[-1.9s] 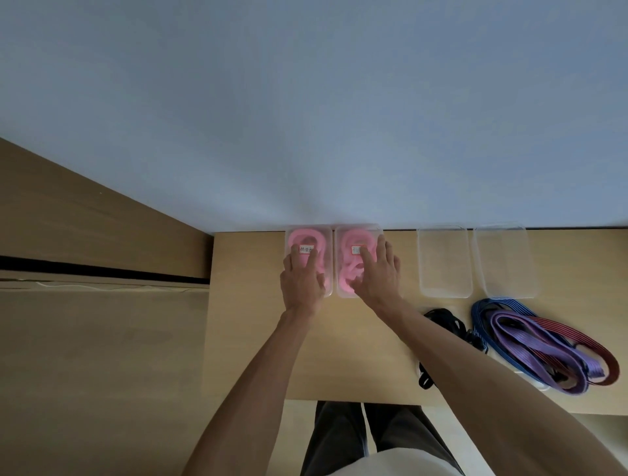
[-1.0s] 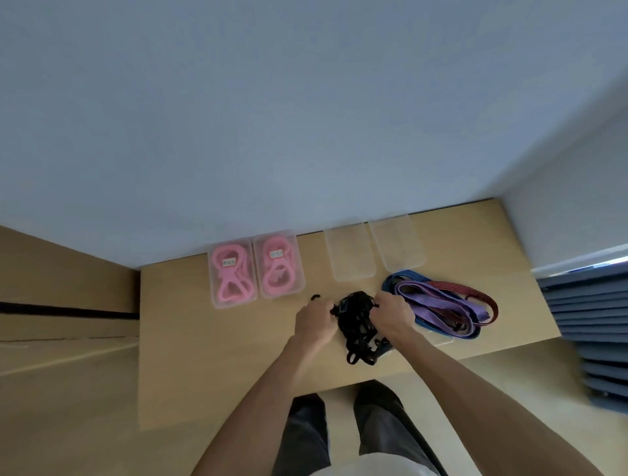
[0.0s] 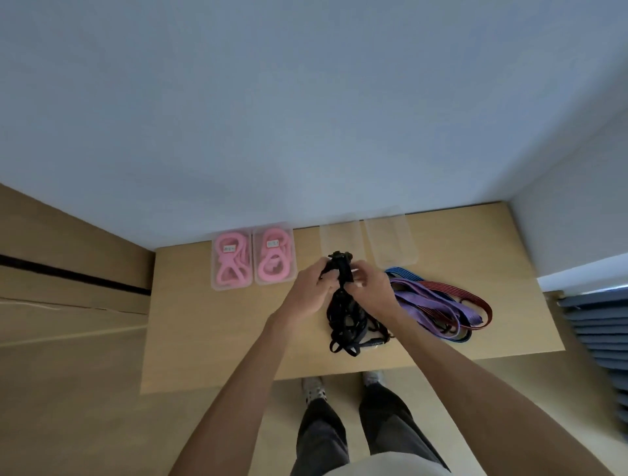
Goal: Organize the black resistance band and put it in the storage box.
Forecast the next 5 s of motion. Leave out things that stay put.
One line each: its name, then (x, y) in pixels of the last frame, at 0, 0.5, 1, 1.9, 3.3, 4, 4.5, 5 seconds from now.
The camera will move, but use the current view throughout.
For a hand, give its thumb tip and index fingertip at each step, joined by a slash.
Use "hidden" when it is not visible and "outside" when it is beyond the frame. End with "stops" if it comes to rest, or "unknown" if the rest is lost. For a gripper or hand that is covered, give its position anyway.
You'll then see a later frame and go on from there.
black bungee cord with hooks: (341, 275) (337, 221) (326, 224) (357, 294) (348, 303) (334, 259) (346, 255) (312, 246)
black bungee cord with hooks: (351, 332) (351, 332) (351, 332) (340, 326) (332, 331) stops
left hand: (336, 271)/(339, 270) (318, 196)/(309, 221) (290, 225)/(298, 220) (348, 343)/(344, 337) (339, 300)/(337, 305) (320, 273)/(327, 270) (312, 242)/(314, 244) (260, 228)/(259, 249)
right hand: (348, 286)/(343, 273) (327, 234)/(326, 249) (312, 207)/(311, 235) (365, 293)/(364, 304) (347, 316)/(349, 309) (338, 284)/(336, 272) (341, 294)/(341, 278) (322, 252)/(326, 264)

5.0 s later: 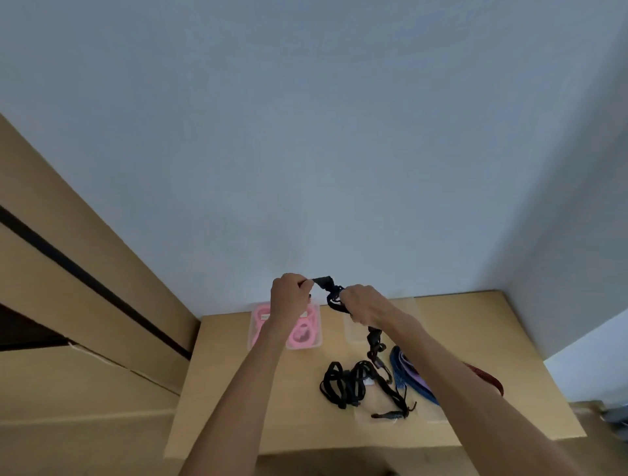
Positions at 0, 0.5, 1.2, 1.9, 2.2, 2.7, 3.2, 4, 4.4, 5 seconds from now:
black bungee cord with hooks: (341, 299) (352, 285) (334, 281) (321, 275) (331, 292) (338, 268) (313, 257) (300, 258) (307, 258) (328, 258)
left hand: (306, 285)/(305, 298) (327, 282)/(333, 293) (305, 286)/(312, 294) (299, 276)/(304, 290) (312, 293)/(313, 305) (321, 267)/(323, 279) (296, 261)/(301, 274) (289, 265)/(295, 278) (291, 260)/(298, 269) (313, 263)/(317, 273)
right hand: (349, 301)/(352, 308) (349, 267)/(347, 269) (335, 262)/(332, 260) (327, 300)/(339, 307) (330, 275)/(317, 276) (338, 273)/(323, 267) (311, 276)/(321, 269) (301, 263)/(301, 271) (311, 235)/(316, 238) (325, 227)/(326, 242)

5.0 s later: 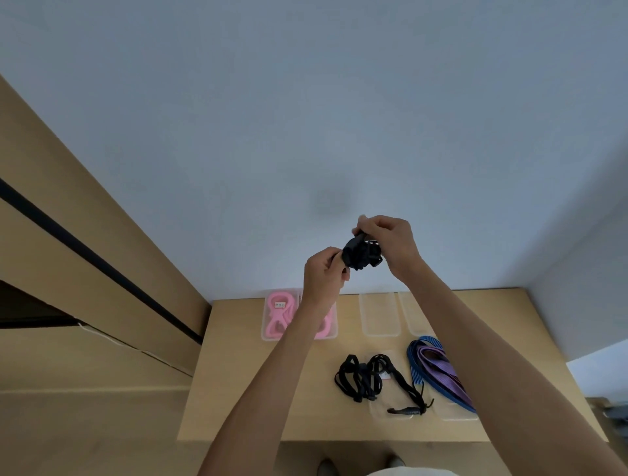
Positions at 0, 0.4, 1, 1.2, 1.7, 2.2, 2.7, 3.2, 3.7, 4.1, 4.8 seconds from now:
black bungee cord with hooks: (361, 252) (360, 261) (353, 259) (349, 264) (360, 272) (348, 259) (349, 250) (353, 245) (353, 240) (355, 250) (350, 275)
left hand: (344, 257)/(349, 269) (344, 268)/(345, 280) (332, 258)/(339, 265) (327, 256)/(333, 263) (340, 272)/(345, 280) (327, 263)/(334, 274) (334, 257)/(336, 269) (339, 256)/(340, 269) (341, 251)/(342, 263) (345, 259)/(339, 273) (346, 270)/(349, 282)
right hand: (361, 219)/(359, 234) (369, 235)/(369, 248) (366, 243)/(369, 259) (366, 262)/(361, 260) (373, 279)/(362, 276) (342, 272)/(346, 280) (343, 258)/(349, 267) (343, 255)/(359, 263) (345, 250)/(367, 239) (345, 256)/(352, 267) (340, 256)/(344, 237)

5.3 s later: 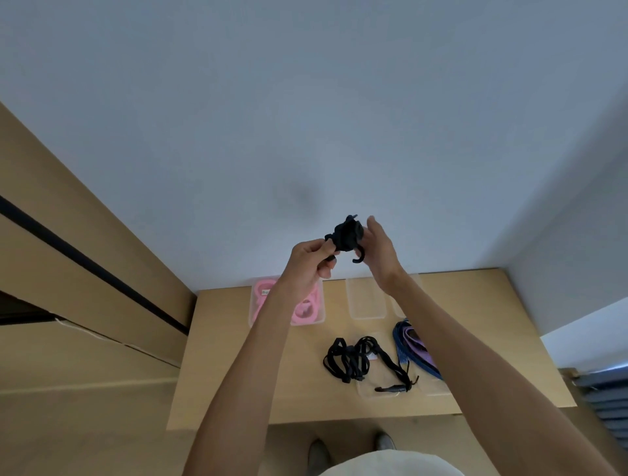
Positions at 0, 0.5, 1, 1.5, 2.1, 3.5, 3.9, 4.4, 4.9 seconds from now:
black bungee cord with hooks: (346, 236) (314, 228) (330, 228) (333, 229) (337, 235) (337, 254) (339, 257) (335, 254) (341, 267)
left hand: (331, 246)/(335, 256) (305, 235)/(308, 251) (319, 238)/(316, 258) (324, 240)/(316, 260) (330, 248)/(328, 240) (326, 256)/(330, 252) (332, 258)/(331, 259) (319, 253)/(323, 257) (330, 274)/(332, 254)
right hand: (367, 220)/(339, 235) (334, 251)/(328, 249) (343, 224)/(340, 230) (343, 216)/(336, 222) (343, 222)/(354, 230) (344, 239)/(336, 249) (348, 237)/(342, 255) (337, 254)/(341, 241) (347, 260)/(347, 255)

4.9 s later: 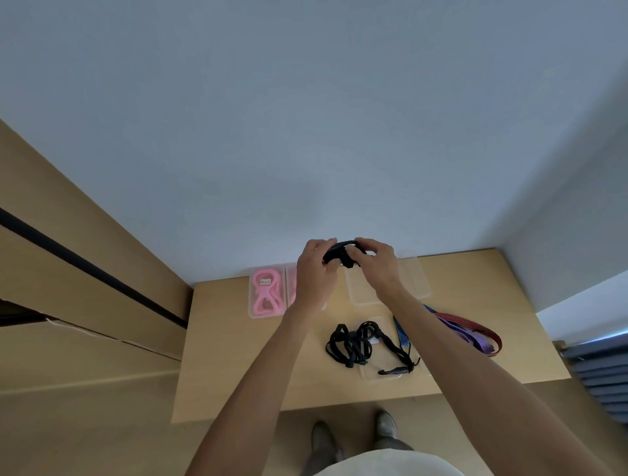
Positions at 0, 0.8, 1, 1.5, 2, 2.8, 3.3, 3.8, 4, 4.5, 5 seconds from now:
black bungee cord with hooks: (342, 253) (368, 263) (366, 265) (358, 269) stops
black bungee cord with hooks: (359, 344) (359, 344) (359, 344) (359, 344) (359, 344) (359, 344) (359, 344) (358, 345) (361, 340) (370, 315) (374, 286)
left hand: (332, 262)/(334, 241) (357, 272)/(359, 267) (354, 273)/(355, 267) (344, 275)/(347, 268) (343, 282)/(344, 271) (342, 290)/(344, 290) (372, 334)/(372, 340) (387, 373)/(384, 368) (389, 347)/(390, 354) (353, 261)/(361, 266) (319, 241)/(322, 255)
right hand: (350, 246)/(350, 241) (370, 262)/(378, 256) (367, 263)/(376, 260) (361, 275)/(369, 269) (369, 284)/(368, 276) (367, 284)/(364, 278) (386, 323)/(379, 322) (405, 333)/(397, 332) (400, 329)/(391, 328) (386, 249)/(365, 273) (337, 238)/(350, 253)

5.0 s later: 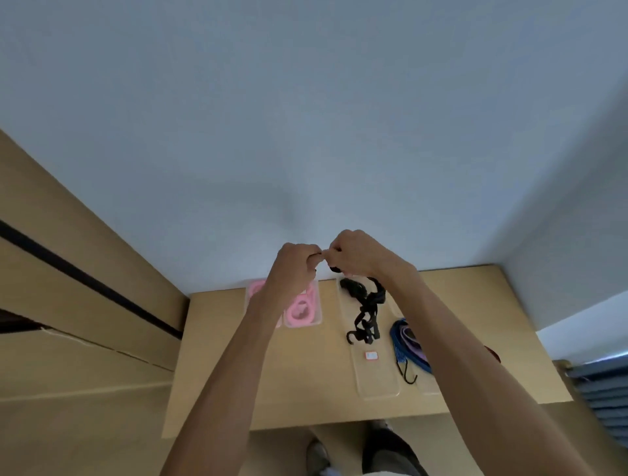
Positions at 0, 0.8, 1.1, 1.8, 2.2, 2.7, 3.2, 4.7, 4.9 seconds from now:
black bungee cord with hooks: (368, 302) (360, 264) (375, 260) (342, 266) (349, 272) (317, 256) (310, 260) (304, 244) (307, 244)
left hand: (313, 255)/(314, 269) (308, 228)/(321, 242) (317, 234)/(322, 245) (297, 239)/(305, 255) (316, 267)/(316, 283) (284, 250)/(289, 263) (284, 263)/(285, 274) (282, 246)/(284, 261) (286, 251)/(284, 266)
right hand: (330, 253)/(342, 268) (337, 254)/(337, 249) (364, 249)/(361, 242) (339, 269)/(329, 257) (338, 242)/(333, 238) (321, 277)/(332, 285) (319, 255)/(302, 254) (312, 242)/(295, 235) (312, 235)/(300, 233)

